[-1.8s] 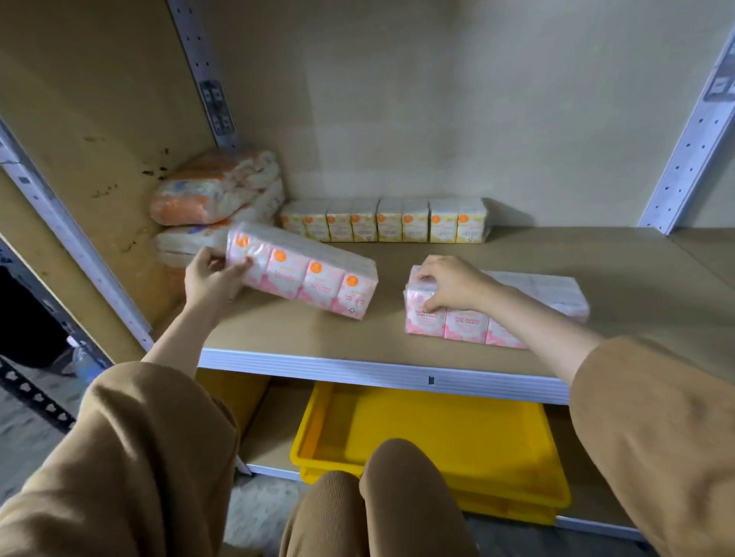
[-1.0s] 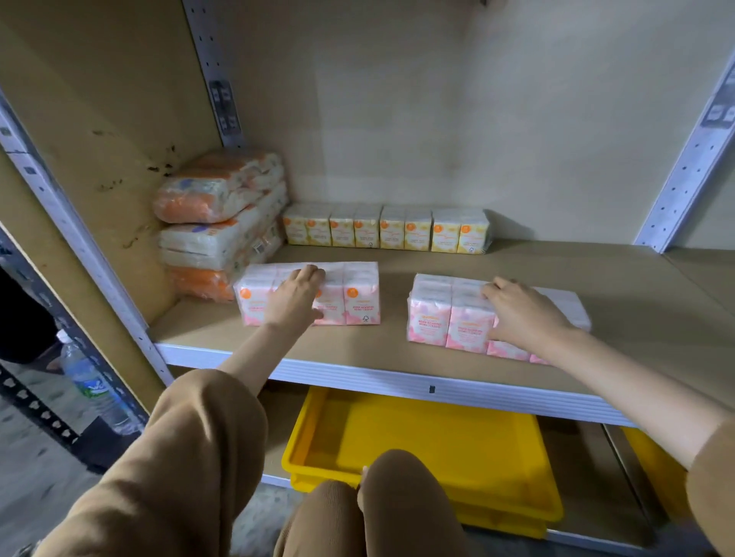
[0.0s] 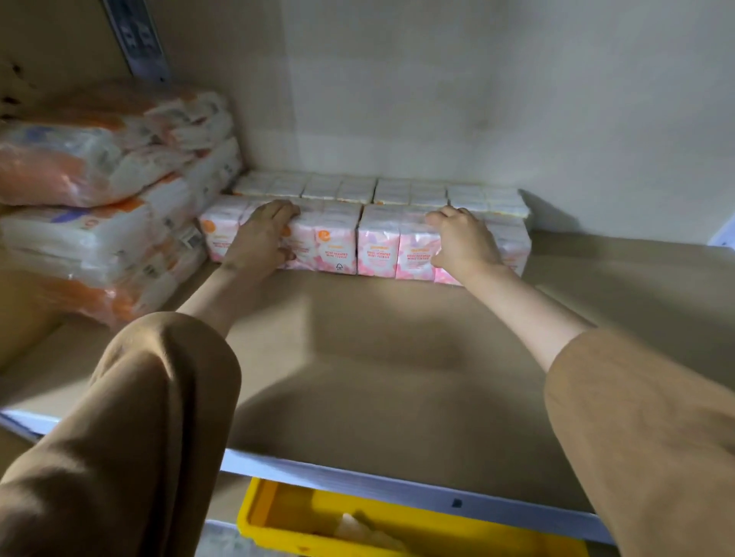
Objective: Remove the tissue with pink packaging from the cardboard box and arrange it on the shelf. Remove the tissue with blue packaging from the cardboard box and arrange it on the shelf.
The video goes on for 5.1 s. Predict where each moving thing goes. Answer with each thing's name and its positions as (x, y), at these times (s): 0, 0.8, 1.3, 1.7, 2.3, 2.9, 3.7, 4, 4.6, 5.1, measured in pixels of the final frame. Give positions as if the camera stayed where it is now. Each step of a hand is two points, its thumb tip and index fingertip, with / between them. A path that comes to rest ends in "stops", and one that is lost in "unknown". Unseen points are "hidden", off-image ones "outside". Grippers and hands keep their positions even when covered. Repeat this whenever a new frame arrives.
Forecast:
left hand: (284, 260)/(290, 214) (282, 246)/(290, 204) (94, 487)/(114, 442) outside outside outside outside outside outside outside
right hand: (447, 247)/(430, 215) (429, 251)/(434, 215) (179, 472)/(176, 424) outside outside outside outside outside outside outside

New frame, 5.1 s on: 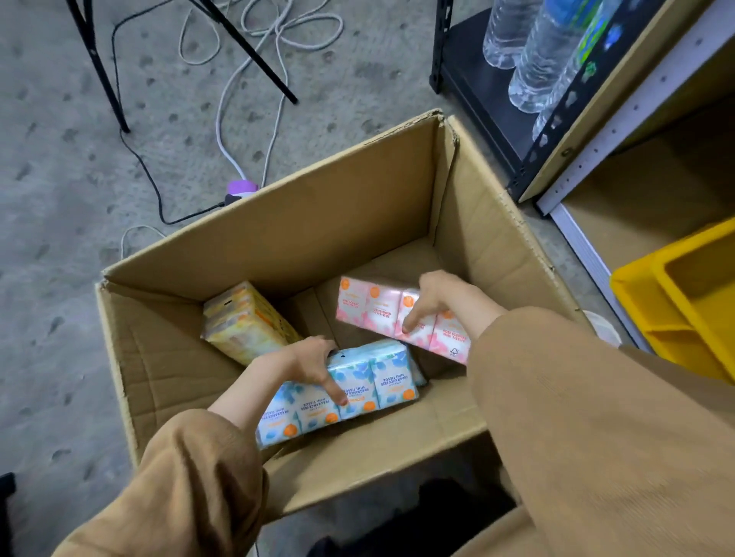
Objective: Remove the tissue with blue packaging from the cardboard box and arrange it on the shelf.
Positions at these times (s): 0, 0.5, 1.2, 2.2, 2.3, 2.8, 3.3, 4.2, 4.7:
pink tissue multipack: (408, 318) (401, 274) hidden hidden hidden hidden hidden hidden hidden
blue tissue multipack: (335, 392) (273, 389) hidden hidden hidden hidden hidden hidden hidden
left hand: (346, 401)/(338, 361) (295, 399)/(292, 336) (443, 400)/(439, 178) unknown
right hand: (401, 333)/(422, 304) (389, 313)/(425, 274) unknown

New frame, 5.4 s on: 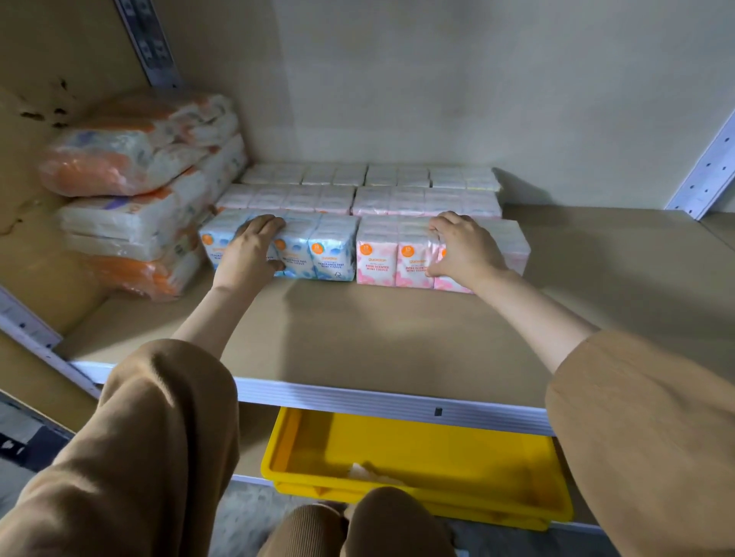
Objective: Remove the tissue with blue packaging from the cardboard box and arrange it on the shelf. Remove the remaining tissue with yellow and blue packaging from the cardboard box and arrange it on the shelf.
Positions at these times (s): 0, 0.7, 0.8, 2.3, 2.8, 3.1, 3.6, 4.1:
left hand: (276, 270)/(277, 223) (273, 267)/(272, 222) (274, 267)/(272, 221) outside outside unknown
right hand: (432, 269)/(432, 228) (424, 266)/(425, 223) (424, 267)/(425, 222) outside outside unknown

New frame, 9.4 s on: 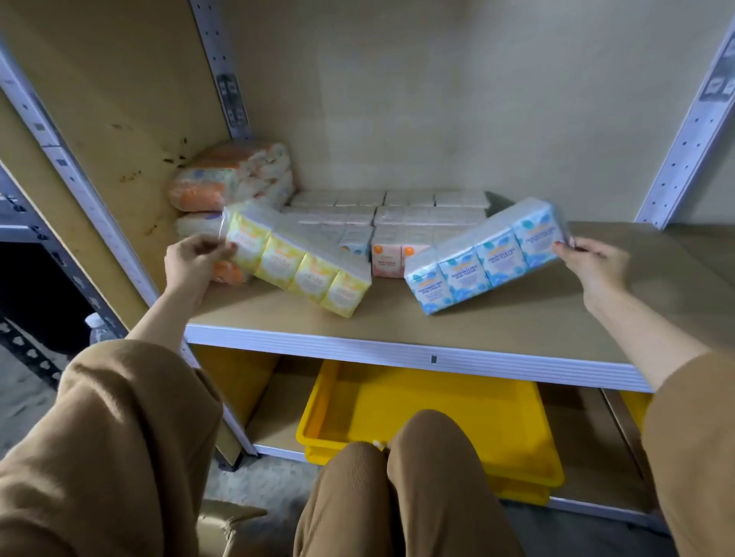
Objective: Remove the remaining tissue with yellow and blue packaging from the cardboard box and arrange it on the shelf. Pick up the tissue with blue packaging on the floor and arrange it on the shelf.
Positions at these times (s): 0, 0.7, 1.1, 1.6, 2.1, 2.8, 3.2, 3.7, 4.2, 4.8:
blue tissue multipack: (330, 235) (330, 235) (330, 235) (330, 235) (330, 235) (330, 235) (313, 231) stops
blue tissue multipack: (487, 256) (480, 286) (480, 286) (438, 280) (429, 279) (433, 283) (433, 283) (433, 281) (430, 280) (425, 282)
yellow tissue multipack: (296, 258) (310, 285) (311, 284) (304, 274) stops
left hand: (236, 245)/(235, 245) (264, 299)/(232, 269) (307, 293)/(309, 261) (294, 281)/(297, 256) (290, 277)/(293, 252) (308, 232)/(311, 236) (304, 230)/(302, 234) (307, 282)/(309, 257) (309, 273)/(309, 251) (413, 376)/(419, 357)
right hand: (549, 248)/(553, 242) (537, 299)/(556, 274) (489, 299)/(492, 263) (441, 286)/(444, 256) (430, 281)/(431, 251) (416, 243)/(426, 238) (407, 241)/(418, 233) (400, 284)/(401, 258) (400, 280)/(400, 252) (453, 372)/(452, 350)

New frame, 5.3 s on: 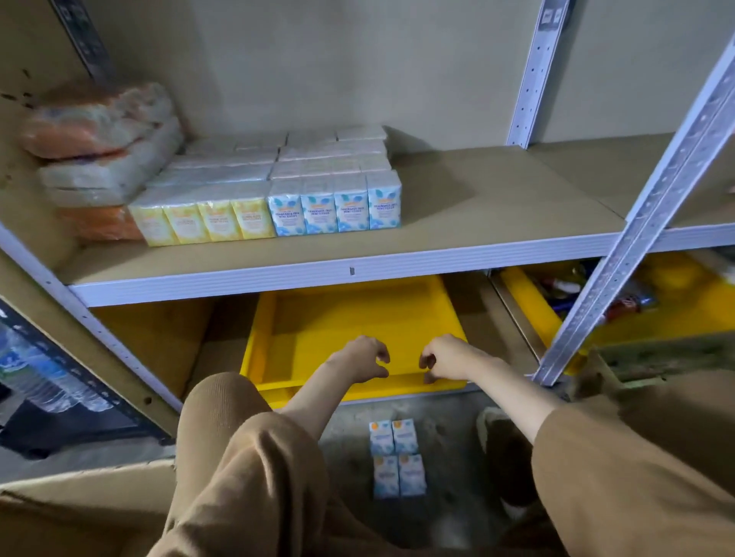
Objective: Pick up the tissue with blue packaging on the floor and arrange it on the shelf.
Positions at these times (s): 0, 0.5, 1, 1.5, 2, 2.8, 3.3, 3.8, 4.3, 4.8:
small blue tissue packet: (381, 436) (381, 436) (382, 434) (388, 432) (431, 370) (460, 206) (446, 215) (441, 197) (440, 192) (438, 187)
small blue tissue packet: (404, 435) (404, 435) (404, 433) (413, 430) (462, 382) (502, 214) (489, 215) (470, 195) (461, 189) (467, 185)
left hand: (389, 369)/(387, 356) (368, 432)/(366, 435) (372, 434)/(369, 436) (382, 432)/(375, 431) (426, 369)/(416, 362) (451, 204)/(440, 196) (449, 208)/(442, 198) (445, 206)/(441, 192) (443, 201)/(441, 189) (447, 218)/(445, 206)
right hand: (421, 380)/(420, 366) (429, 429)/(429, 432) (408, 441)/(412, 445) (421, 439)/(427, 439) (467, 394)/(471, 390) (507, 220)/(509, 222) (484, 219)/(489, 204) (472, 206)/(468, 189) (466, 200)/(459, 187) (477, 216)/(473, 207)

